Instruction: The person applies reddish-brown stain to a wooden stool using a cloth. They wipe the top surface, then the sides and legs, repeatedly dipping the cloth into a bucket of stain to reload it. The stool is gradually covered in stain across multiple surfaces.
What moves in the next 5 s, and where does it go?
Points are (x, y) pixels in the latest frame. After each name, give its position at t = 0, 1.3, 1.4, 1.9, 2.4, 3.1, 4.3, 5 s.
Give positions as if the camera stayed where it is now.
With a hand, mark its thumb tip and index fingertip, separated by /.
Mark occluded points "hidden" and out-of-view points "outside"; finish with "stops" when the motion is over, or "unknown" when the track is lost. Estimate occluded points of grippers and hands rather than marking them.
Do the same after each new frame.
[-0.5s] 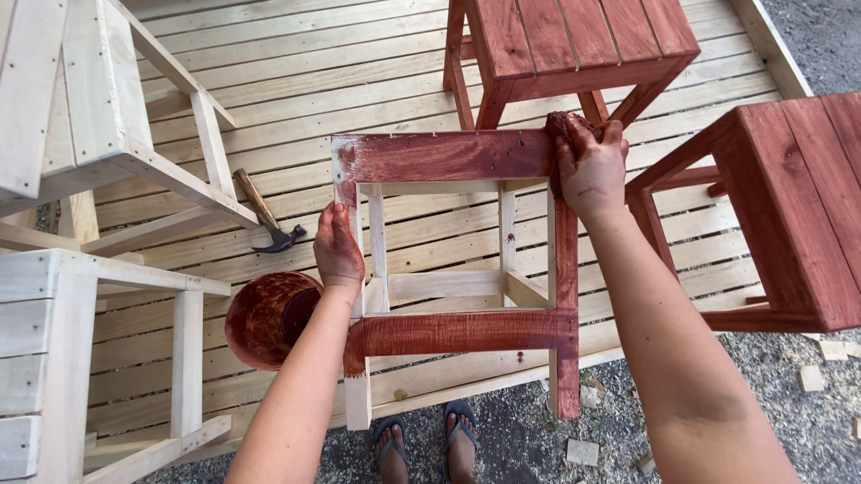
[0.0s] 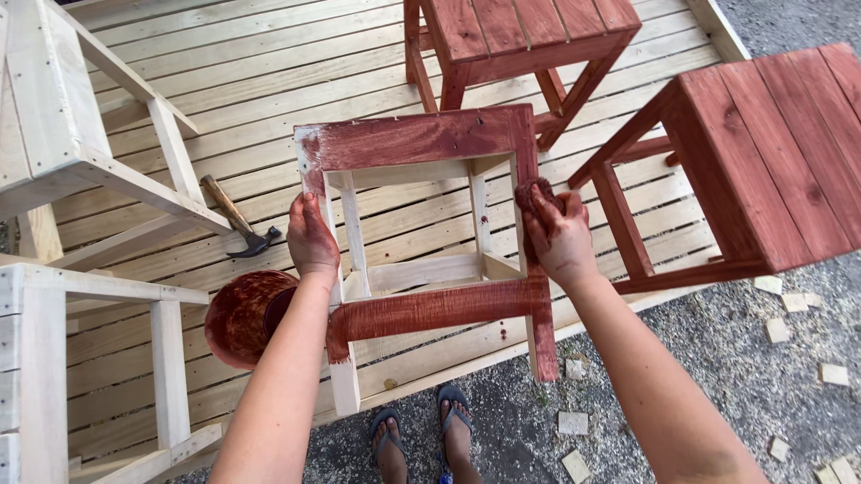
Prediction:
stain-soaked cloth: (535, 199) (518, 106) (519, 109) (531, 198) (543, 301) (587, 331) (472, 112) (329, 131)
left hand: (304, 194)/(311, 188) (298, 204)/(308, 202) (298, 203)/(309, 201) (294, 218)/(304, 205) (298, 225)/(308, 210) (298, 222)/(304, 213) (272, 191)/(323, 190) (233, 213)/(283, 210)
right hand: (529, 220)/(532, 192) (513, 113)/(508, 93) (516, 120)/(511, 97) (524, 219)/(520, 193) (535, 317)/(532, 294) (593, 317)/(585, 300) (455, 141)/(465, 113) (324, 161)/(326, 107)

